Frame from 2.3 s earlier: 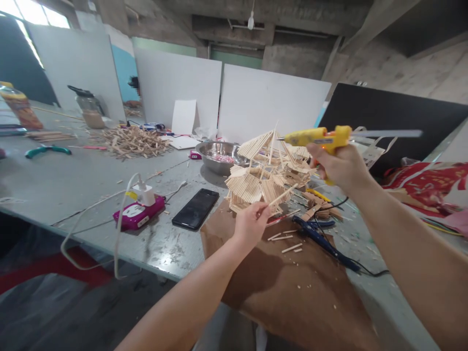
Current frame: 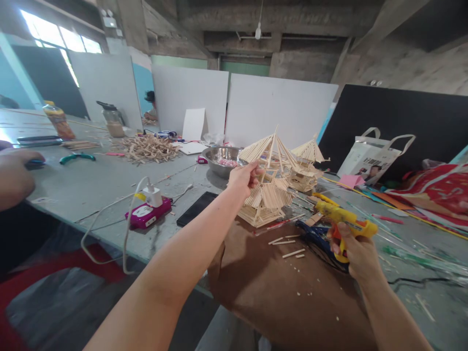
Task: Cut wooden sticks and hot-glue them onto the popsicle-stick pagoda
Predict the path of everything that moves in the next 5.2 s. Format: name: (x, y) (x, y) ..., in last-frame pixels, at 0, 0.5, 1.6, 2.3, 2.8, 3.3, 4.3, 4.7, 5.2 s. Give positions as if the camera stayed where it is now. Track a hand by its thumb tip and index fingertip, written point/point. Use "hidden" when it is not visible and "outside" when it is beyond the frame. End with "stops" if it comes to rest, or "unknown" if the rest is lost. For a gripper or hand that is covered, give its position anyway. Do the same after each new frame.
left hand: (258, 160)/(257, 167) (259, 160)/(257, 167) (253, 161)/(256, 168) (257, 163)/(257, 168) (257, 162)/(256, 166) (258, 159)/(256, 166) (265, 149)/(261, 138) (265, 148)/(264, 142) (256, 143)/(256, 137)
right hand: (340, 226)/(336, 231) (338, 226)/(336, 231) (335, 225)/(332, 232) (333, 227)/(332, 233) (332, 227)/(331, 234) stops

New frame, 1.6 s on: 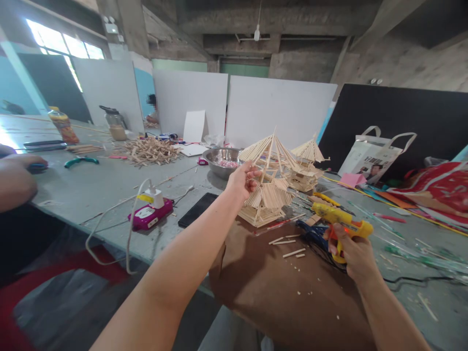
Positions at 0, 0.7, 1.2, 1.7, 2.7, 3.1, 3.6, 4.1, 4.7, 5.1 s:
left hand: (253, 161)/(256, 169) (256, 164)/(256, 168) (257, 162)/(255, 167) (257, 160)/(255, 167) (265, 150)/(261, 139) (264, 149)/(263, 143) (255, 144)/(255, 138) (252, 166)/(258, 161) stops

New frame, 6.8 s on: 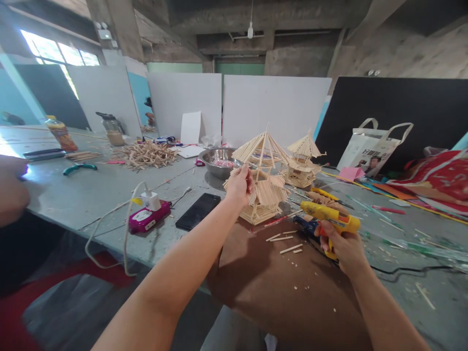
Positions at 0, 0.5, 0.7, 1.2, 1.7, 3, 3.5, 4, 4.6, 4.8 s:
left hand: (249, 163)/(250, 174) (244, 167)/(248, 176) (246, 169)/(247, 176) (239, 218)/(235, 229) (265, 281)/(266, 264) (252, 154)/(244, 146) (251, 154)/(243, 145) unknown

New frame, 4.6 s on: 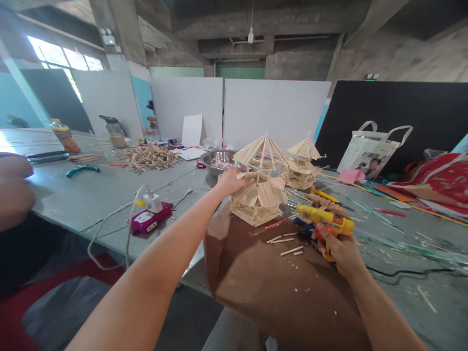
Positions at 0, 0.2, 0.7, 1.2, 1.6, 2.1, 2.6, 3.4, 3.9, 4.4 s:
yellow hot glue gun: (326, 219) (326, 219) (327, 219) (330, 219) (338, 215) (362, 213) (341, 215) (365, 229) (359, 219) (353, 218)
red and clear chopstick packet: (271, 225) (271, 225) (271, 225) (271, 225) (271, 225) (271, 225) (271, 225) (289, 215) stops
left hand: (251, 180)/(243, 171) (259, 178)/(249, 171) (264, 176)/(246, 171) (253, 183)/(247, 180) (265, 202)/(257, 213) (291, 220)/(298, 221) (299, 245)/(315, 235) (277, 233)/(284, 230) (277, 231)/(282, 227) (274, 233)/(277, 232)
right hand: (318, 225)/(318, 233) (319, 225)/(319, 232) (319, 225)/(318, 232) (323, 223)/(320, 230) (332, 218)/(328, 226) (353, 211)/(344, 218) (335, 217)/(324, 220) (357, 221)/(359, 222) (353, 219)/(353, 220) (341, 221)/(344, 223)

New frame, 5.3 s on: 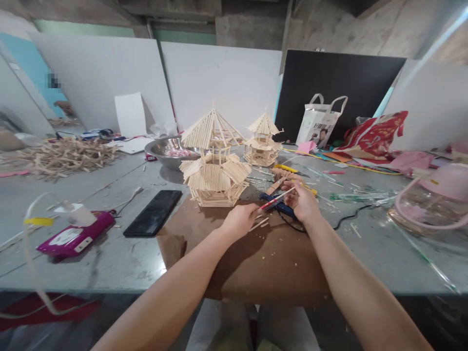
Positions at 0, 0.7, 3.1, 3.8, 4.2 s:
thin wooden stick: (278, 198) (294, 190) hidden (209, 156) (209, 156)
red and clear chopstick packet: (273, 202) (271, 200) (239, 210) stops
right hand: (293, 181)/(285, 184) (307, 181)/(297, 186) (271, 197)/(266, 200) stops

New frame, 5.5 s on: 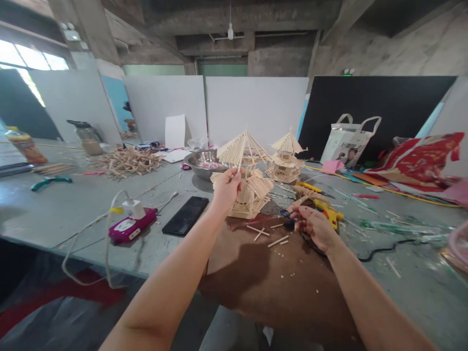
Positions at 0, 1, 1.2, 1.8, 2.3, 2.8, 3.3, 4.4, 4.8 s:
thin wooden stick: (241, 164) (277, 193) (278, 195) (275, 196) (275, 195) (272, 195) (279, 202) stops
blue-handled cutters: (291, 218) (291, 218) (291, 218) (304, 216) (330, 195) (319, 198) (308, 203) (341, 201) (304, 213)
red and clear chopstick packet: (262, 219) hidden hidden hidden (287, 240) stops
left hand: (243, 175)/(246, 171) (268, 208)/(273, 203) (270, 210)/(275, 205) (273, 207)/(275, 205) (273, 208)/(276, 205) (271, 207)/(273, 201) (277, 211)/(282, 210) (277, 214)/(282, 213) (275, 212)/(280, 214)
right hand: (301, 208)/(296, 210) (317, 218)/(318, 219) (333, 210)/(341, 204) (306, 222)/(309, 222) (322, 202)/(322, 205) (314, 209)/(309, 206) (304, 220)/(288, 211) (331, 208)/(311, 197) (303, 225)/(297, 209)

